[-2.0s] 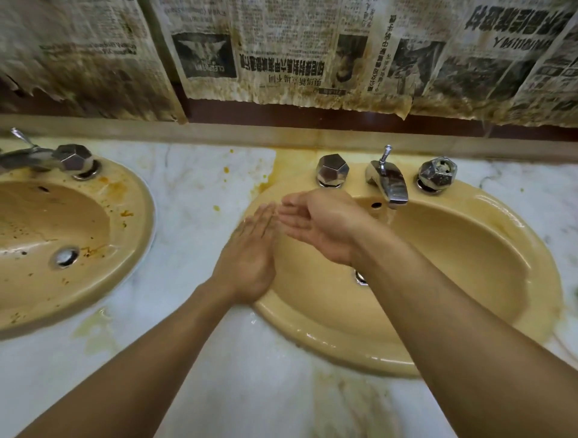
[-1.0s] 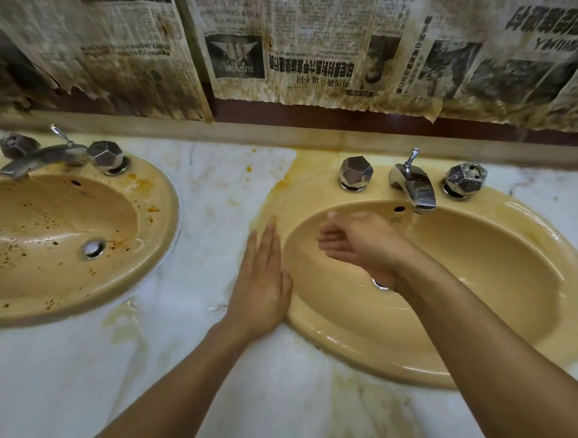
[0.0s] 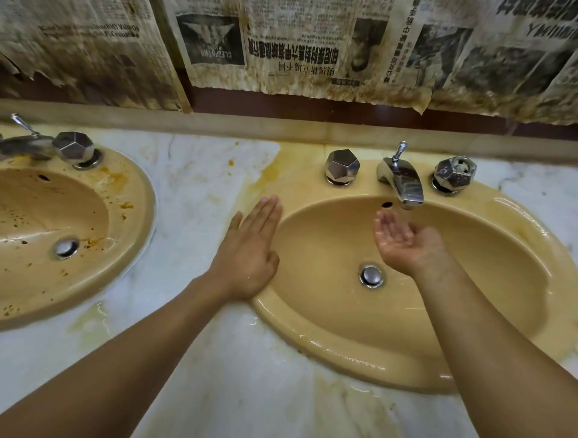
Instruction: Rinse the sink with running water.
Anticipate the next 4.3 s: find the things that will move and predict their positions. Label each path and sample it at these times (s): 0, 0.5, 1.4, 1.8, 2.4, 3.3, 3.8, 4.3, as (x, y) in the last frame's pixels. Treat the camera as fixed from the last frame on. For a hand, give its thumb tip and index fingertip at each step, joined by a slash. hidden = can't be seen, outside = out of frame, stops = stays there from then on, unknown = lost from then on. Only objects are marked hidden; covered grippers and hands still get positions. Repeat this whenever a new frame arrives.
left hand: (273, 250)/(277, 202) (272, 245)/(279, 198) (293, 292)/(277, 284) (339, 372)/(311, 320) (336, 378)/(316, 320) (454, 402)/(392, 362) (280, 343)/(282, 285) (352, 386)/(318, 330)
right hand: (404, 225)/(385, 215) (397, 216)/(375, 209) (426, 227)/(405, 218) (379, 263)/(355, 281) (476, 254)/(459, 279) (428, 303)/(424, 334) (433, 225)/(404, 230) (398, 257)/(384, 283)

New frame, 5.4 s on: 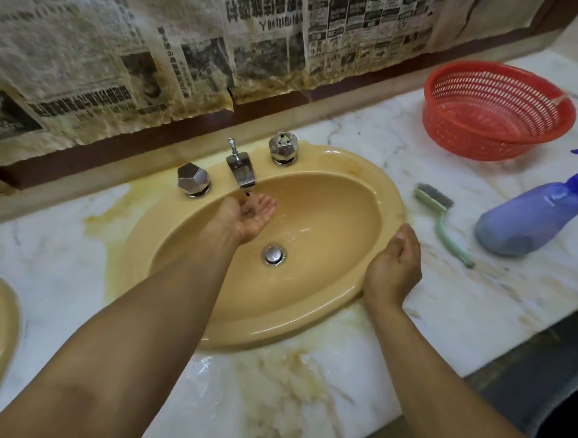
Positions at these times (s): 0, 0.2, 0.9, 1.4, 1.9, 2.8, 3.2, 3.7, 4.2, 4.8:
left hand: (249, 200)/(265, 200) (254, 199)/(268, 196) (252, 217)/(269, 223) (259, 200)/(278, 205) (285, 241)/(299, 267) (301, 229)/(323, 245) (257, 208)/(277, 215) (273, 200)/(277, 197) (290, 207)/(311, 226) (255, 196)/(272, 195)
right hand: (405, 239)/(406, 226) (402, 240)/(403, 228) (349, 267)/(395, 243) (382, 238)/(406, 214) (354, 260)/(394, 232) (344, 282)/(383, 257) (342, 273)/(390, 246) (391, 235)/(402, 221) (357, 257)/(396, 231) (379, 218)/(399, 184)

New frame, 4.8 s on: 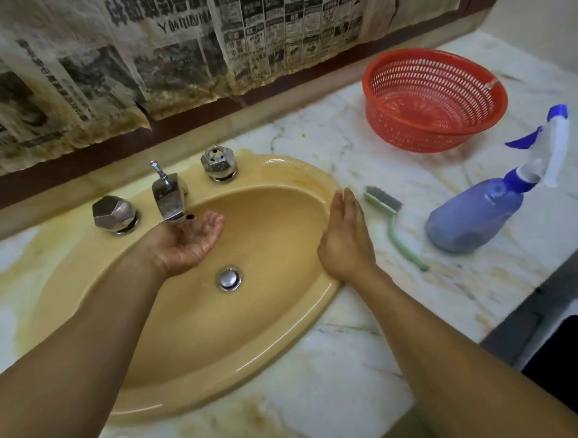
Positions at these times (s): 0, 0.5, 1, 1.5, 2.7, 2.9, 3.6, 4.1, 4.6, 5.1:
left hand: (193, 222)/(212, 219) (282, 213)/(310, 225) (189, 228)/(208, 225) (205, 224)/(221, 219) (216, 223)/(236, 216) (260, 179)/(286, 186) (200, 223)/(212, 214) (197, 221)/(216, 210) (217, 216)/(235, 210) (205, 217)/(217, 207)
right hand: (332, 228)/(346, 189) (319, 222)/(338, 174) (329, 214)/(356, 184) (334, 229)/(345, 184) (335, 188)/(334, 173) (330, 192)/(332, 172) (317, 206)/(324, 168) (311, 202)/(324, 166) (247, 191)/(245, 148) (319, 207)/(330, 171)

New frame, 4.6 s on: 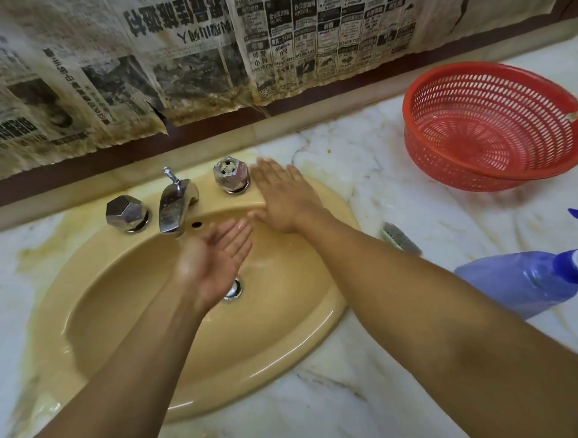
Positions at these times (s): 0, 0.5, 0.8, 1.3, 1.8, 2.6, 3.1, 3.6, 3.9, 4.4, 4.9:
left hand: (217, 232)/(238, 226) (204, 233)/(219, 222) (201, 223)/(229, 202) (167, 255)/(193, 244) (209, 224)/(236, 208) (179, 247)/(198, 240) (190, 230)/(218, 218) (240, 205)/(270, 196) (209, 223)/(231, 215) (182, 230)/(193, 224) (188, 167)/(217, 166)
right hand: (255, 208)/(262, 162) (327, 237)/(347, 199) (320, 236)/(330, 191) (269, 226)/(269, 184) (289, 217)/(293, 186) (259, 207)/(275, 162) (296, 211)/(281, 175) (286, 210)/(274, 176) (252, 209)/(275, 157) (270, 201)/(261, 192) (257, 199)/(251, 185)

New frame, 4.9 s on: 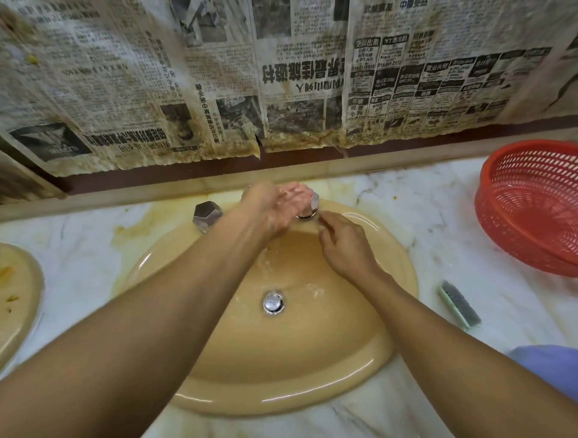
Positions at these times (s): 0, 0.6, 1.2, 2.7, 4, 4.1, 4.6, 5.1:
left hand: (276, 192)/(298, 195) (215, 200)/(233, 204) (264, 238)/(274, 239) (202, 266)/(216, 265) (207, 247)/(218, 243) (204, 236)/(215, 231) (224, 209)/(221, 210) (312, 205)/(314, 190)
right hand: (324, 230)/(320, 216) (314, 212)/(301, 188) (331, 212)/(329, 225) (262, 243)/(249, 251) (301, 199)/(284, 209) (306, 175)/(292, 189) (255, 237)/(240, 244) (320, 166)/(305, 178)

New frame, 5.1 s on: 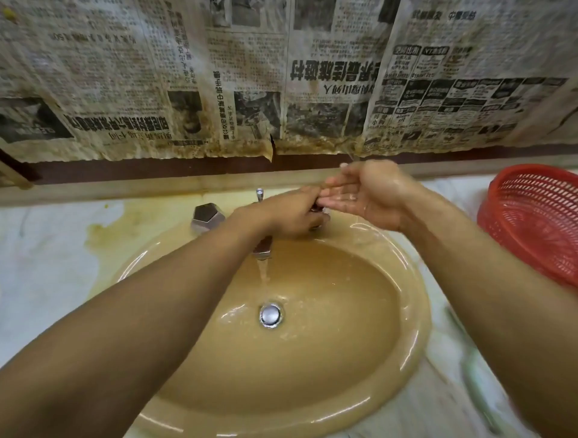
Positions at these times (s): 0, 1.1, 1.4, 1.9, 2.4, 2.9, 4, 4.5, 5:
left hand: (327, 215)/(326, 198) (313, 191)/(323, 203) (317, 192)/(321, 196) (248, 192)/(264, 186) (252, 239)/(248, 204) (185, 278)/(219, 244) (165, 326)/(172, 280) (150, 308)/(164, 260) (148, 316)/(158, 271)
right hand: (343, 175)/(325, 186) (340, 181)/(320, 193) (354, 199)/(346, 210) (266, 248)/(250, 253) (274, 159)/(265, 180) (274, 254)/(256, 256) (310, 234)/(291, 201) (296, 219)/(304, 207) (310, 271)/(326, 227)

